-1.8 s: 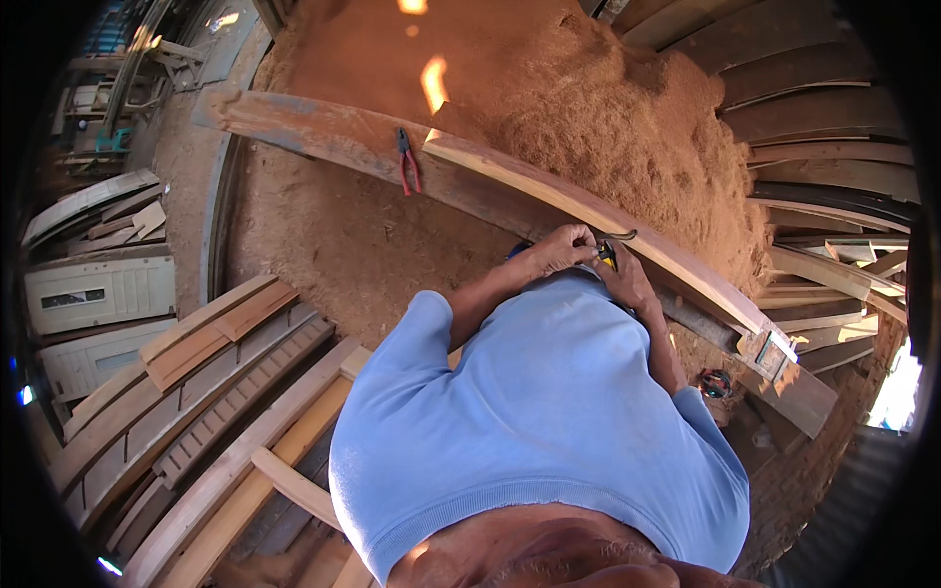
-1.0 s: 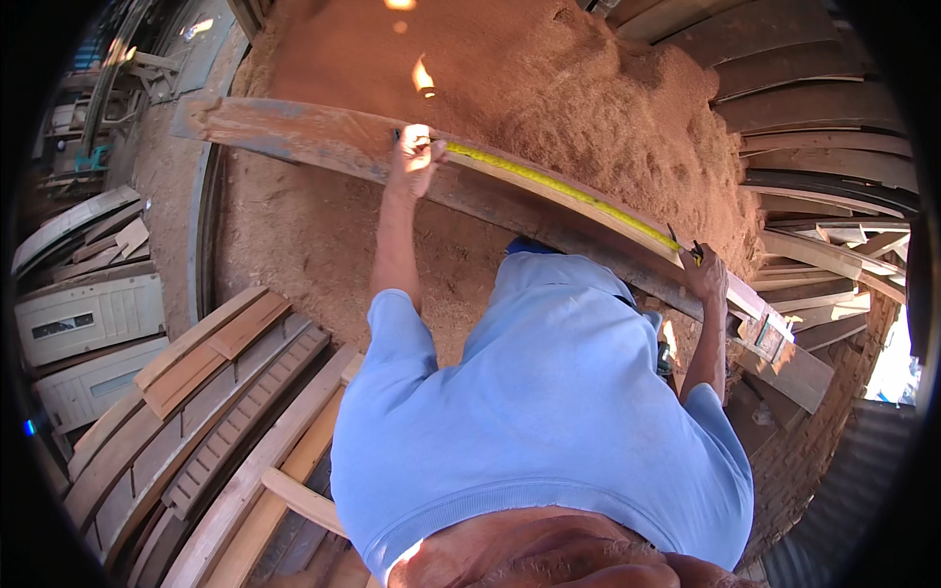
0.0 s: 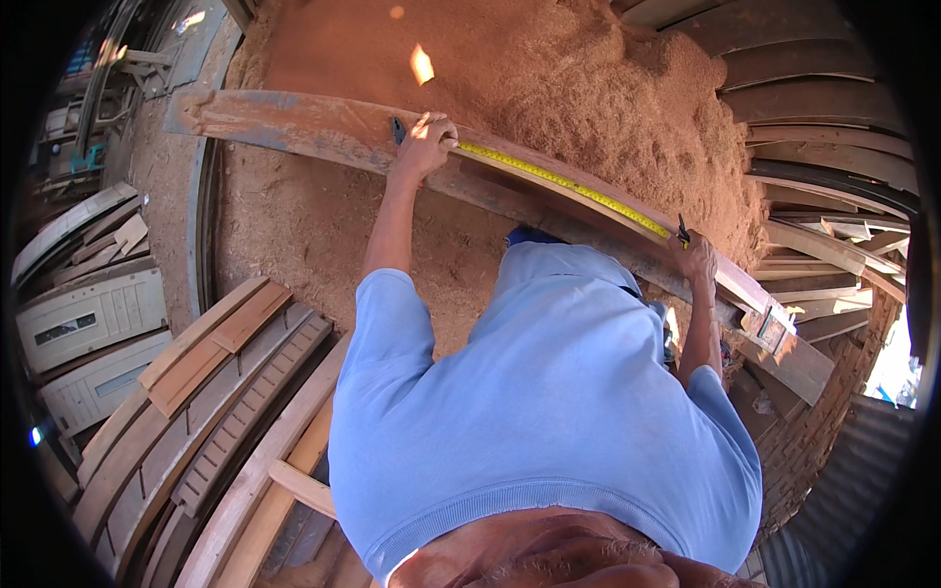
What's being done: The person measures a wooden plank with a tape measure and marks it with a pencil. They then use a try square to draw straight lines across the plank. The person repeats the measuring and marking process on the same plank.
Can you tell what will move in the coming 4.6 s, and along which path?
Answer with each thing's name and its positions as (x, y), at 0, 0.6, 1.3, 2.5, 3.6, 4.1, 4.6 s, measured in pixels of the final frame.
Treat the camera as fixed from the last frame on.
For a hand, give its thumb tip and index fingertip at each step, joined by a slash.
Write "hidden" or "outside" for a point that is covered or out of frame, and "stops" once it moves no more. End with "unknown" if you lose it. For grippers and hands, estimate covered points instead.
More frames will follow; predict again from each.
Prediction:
yellow and black tape measure: (682, 240) (683, 239) (682, 239) (684, 245) (728, 298) (730, 296) (743, 292)
left hand: (451, 142)/(450, 133) (450, 141)/(450, 134) (451, 142)/(450, 135) (436, 137)/(434, 129) (371, 129)/(368, 111) (369, 129)/(370, 110) (390, 126)/(387, 108)
right hand: (670, 238)/(683, 235) (669, 238)/(682, 236) (668, 239)/(681, 236) (677, 246)/(694, 247) (748, 299)/(760, 300) (747, 298)/(760, 300) (744, 295)/(752, 296)

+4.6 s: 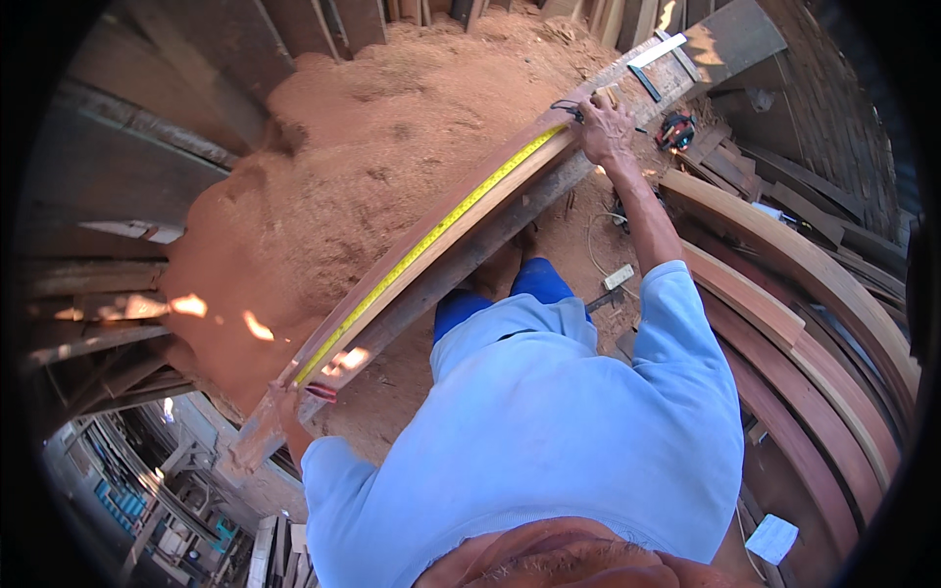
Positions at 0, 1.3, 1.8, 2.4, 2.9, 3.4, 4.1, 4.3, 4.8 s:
yellow and black tape measure: (579, 116) (416, 263) (402, 279) (403, 279) (401, 275) (397, 275) (474, 253) (565, 190) (652, 97)
left hand: (298, 376)/(286, 372) (304, 365)/(298, 364) (295, 371)/(296, 369) (299, 370)/(296, 369) (301, 368)/(298, 367) (298, 371)/(297, 371) (437, 273)/(420, 251) (444, 252)/(415, 218) (449, 259)/(429, 231)
right hand: (574, 126)/(584, 111) (464, 213)/(472, 189) (458, 216)/(468, 192) (460, 215)/(469, 192) (456, 214)/(468, 192) (452, 217)/(464, 195) (473, 248)/(494, 231) (565, 173)/(576, 173) (644, 86)/(653, 95)

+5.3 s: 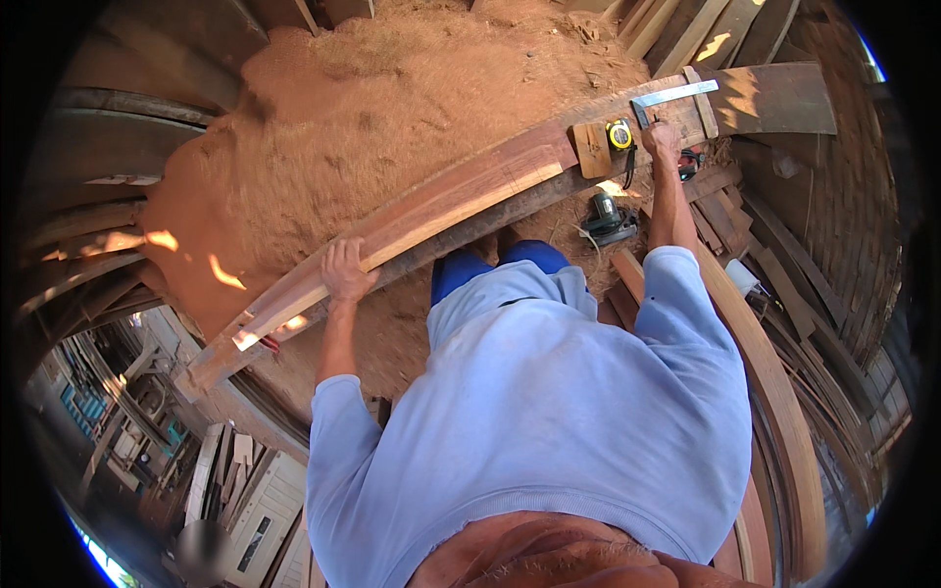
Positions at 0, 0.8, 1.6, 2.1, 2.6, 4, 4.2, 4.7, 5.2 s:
reddish wooden plank: (415, 222) (410, 232) (414, 203) (423, 210) (424, 213) (379, 222) (381, 220) (382, 220) hidden
metal try square: (660, 98) (673, 128) (596, 231) (507, 228) (500, 235) (482, 187) (488, 183) (510, 171) (509, 170)
left hand: (376, 269)/(360, 241) (374, 270)/(359, 242) (375, 259)/(376, 215) (376, 279)/(374, 222) (368, 292)/(377, 234) (466, 243)/(489, 199) (475, 234)/(501, 200) (496, 223)/(524, 195) unknown
right hand: (647, 124)/(651, 128) (635, 110)/(649, 116) (570, 204)/(577, 209) (491, 210)/(486, 218) (485, 219)/(478, 222) (480, 224)/(481, 232) (485, 220)/(486, 223) (510, 209)/(511, 209) (510, 210)/(512, 207)

